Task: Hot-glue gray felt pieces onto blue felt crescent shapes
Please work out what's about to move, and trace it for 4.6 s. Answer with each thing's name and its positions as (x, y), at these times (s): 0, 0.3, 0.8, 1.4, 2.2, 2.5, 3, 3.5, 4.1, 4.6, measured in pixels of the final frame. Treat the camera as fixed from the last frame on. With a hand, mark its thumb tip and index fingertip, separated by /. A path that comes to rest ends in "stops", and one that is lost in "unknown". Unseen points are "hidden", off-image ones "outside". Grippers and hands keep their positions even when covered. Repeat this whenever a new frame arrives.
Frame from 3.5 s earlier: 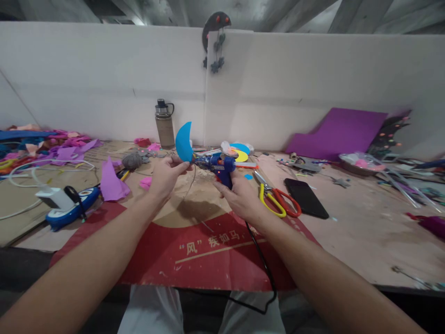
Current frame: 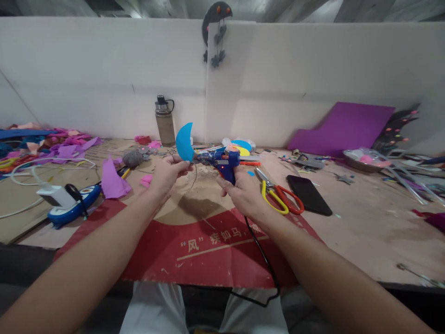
blue crescent with gray yarn: (184, 146) (185, 146) (189, 147) (186, 146) (180, 145) (183, 144) (187, 146) (190, 149) (199, 153) (203, 154)
blue hot glue gun: (225, 161) (225, 161) (230, 159) (232, 158) (239, 159) (232, 173) (234, 176) stops
left hand: (192, 162)/(189, 163) (193, 162)/(190, 163) (194, 164)/(191, 164) (192, 163)/(189, 163) (190, 160)/(184, 161) (193, 160)/(186, 161) (193, 162)/(190, 163) (195, 166)/(191, 166) (203, 170)/(196, 170) (205, 171)/(198, 171)
right hand: (217, 176)/(218, 173) (219, 176)/(219, 176) (221, 173)/(222, 172) (223, 172)/(224, 168) (233, 170)/(233, 168) (230, 177)/(237, 183) (200, 173)/(211, 163) (210, 166)/(206, 169) (212, 157)/(213, 164) (213, 158)/(215, 164)

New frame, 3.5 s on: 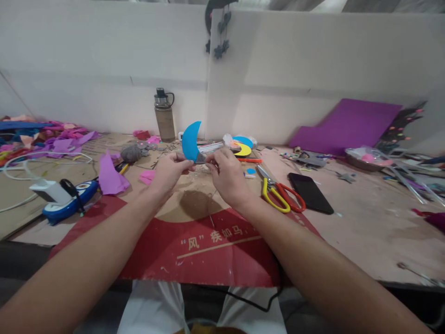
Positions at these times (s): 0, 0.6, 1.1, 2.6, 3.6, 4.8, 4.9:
blue crescent with gray yarn: (191, 145) (200, 149) (204, 150) (197, 169) (200, 167) (168, 150) (166, 148)
left hand: (195, 162)/(191, 162) (203, 166)/(197, 167) (206, 168)/(199, 168) (207, 170)/(207, 174) (209, 170)/(207, 176) (178, 151)/(174, 154) (175, 150)/(171, 151)
right hand: (211, 163)/(207, 166) (213, 153)/(214, 161) (214, 154)/(216, 160) (208, 171)/(213, 175) (214, 161)/(220, 168) (200, 196)/(197, 204) (200, 204)/(197, 213)

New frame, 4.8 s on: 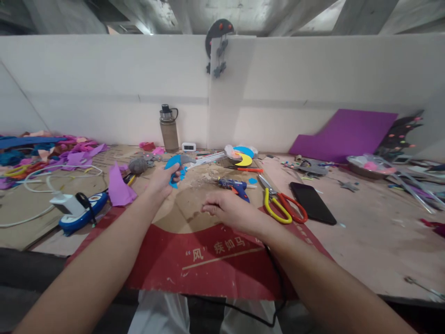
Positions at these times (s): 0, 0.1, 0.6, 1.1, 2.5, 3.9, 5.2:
blue crescent with gray yarn: (174, 163) (172, 162) (169, 157) (172, 158) (185, 166) (189, 167) (190, 168)
blue hot glue gun: (236, 187) (236, 187) (234, 184) (235, 185) (224, 173) (229, 171) (232, 169)
left hand: (183, 164)/(179, 166) (180, 163)/(176, 164) (178, 160)/(174, 162) (182, 162)/(177, 160) (195, 172)/(191, 170) (197, 173)/(194, 173) (198, 174)/(195, 174)
right hand: (205, 208)/(202, 215) (205, 216)/(202, 224) (234, 188)/(239, 198) (239, 194)/(240, 194) (220, 187)/(219, 172) (223, 184)/(223, 167) (224, 182)/(225, 174)

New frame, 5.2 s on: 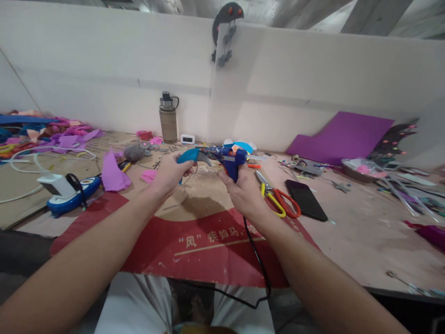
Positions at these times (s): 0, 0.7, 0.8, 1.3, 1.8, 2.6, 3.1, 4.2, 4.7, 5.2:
blue hot glue gun: (231, 160) (226, 162) (226, 162) (233, 159) (235, 158) (223, 164) (226, 163) (232, 161) (227, 164) (237, 177)
right hand: (221, 172)/(223, 165) (219, 176)/(218, 163) (219, 176)/(218, 163) (223, 172)/(225, 169) (226, 171)/(227, 168) (218, 178)/(219, 164) (218, 176)/(219, 169) (221, 172)/(225, 170) (219, 173)/(222, 171) (235, 173)/(242, 177)

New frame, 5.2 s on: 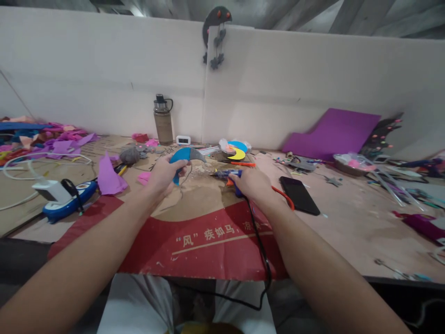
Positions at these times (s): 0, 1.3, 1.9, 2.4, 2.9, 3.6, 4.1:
blue crescent with gray yarn: (181, 155) (182, 157) (191, 165) (191, 165) stops
left hand: (191, 162)/(186, 161) (188, 163)/(184, 163) (195, 173)/(196, 173) unknown
right hand: (229, 173)/(237, 176) (197, 168)/(193, 172) (203, 160)/(199, 161) (204, 158)/(203, 161) (207, 158)/(205, 160) (205, 157)/(206, 160) (207, 157)/(210, 162)

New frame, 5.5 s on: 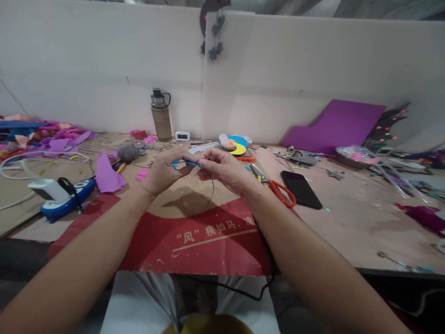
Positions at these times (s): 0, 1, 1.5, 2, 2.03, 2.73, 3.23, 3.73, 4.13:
blue crescent with gray yarn: (188, 162) (193, 153) (188, 147) (185, 146) (185, 146) (171, 138) (165, 130) (167, 134) (168, 135)
blue hot glue gun: hidden hidden hidden (241, 174) (241, 174) (225, 171) (232, 173) (220, 156) (221, 157)
left hand: (192, 165)/(196, 164) (198, 160)/(193, 165) (194, 156)/(191, 159) (192, 154)/(188, 157) (191, 154)/(188, 156) (179, 145)/(176, 151) (174, 141)/(172, 145) (175, 143)/(174, 149) (176, 143)/(174, 150)
right hand: (198, 160)/(203, 163) (201, 164)/(203, 165) (205, 162)/(205, 162) (200, 167)/(204, 154) (200, 166)/(204, 156) (223, 166)/(229, 167) (233, 182)/(236, 177) (214, 174)/(211, 169) (210, 173)/(210, 163)

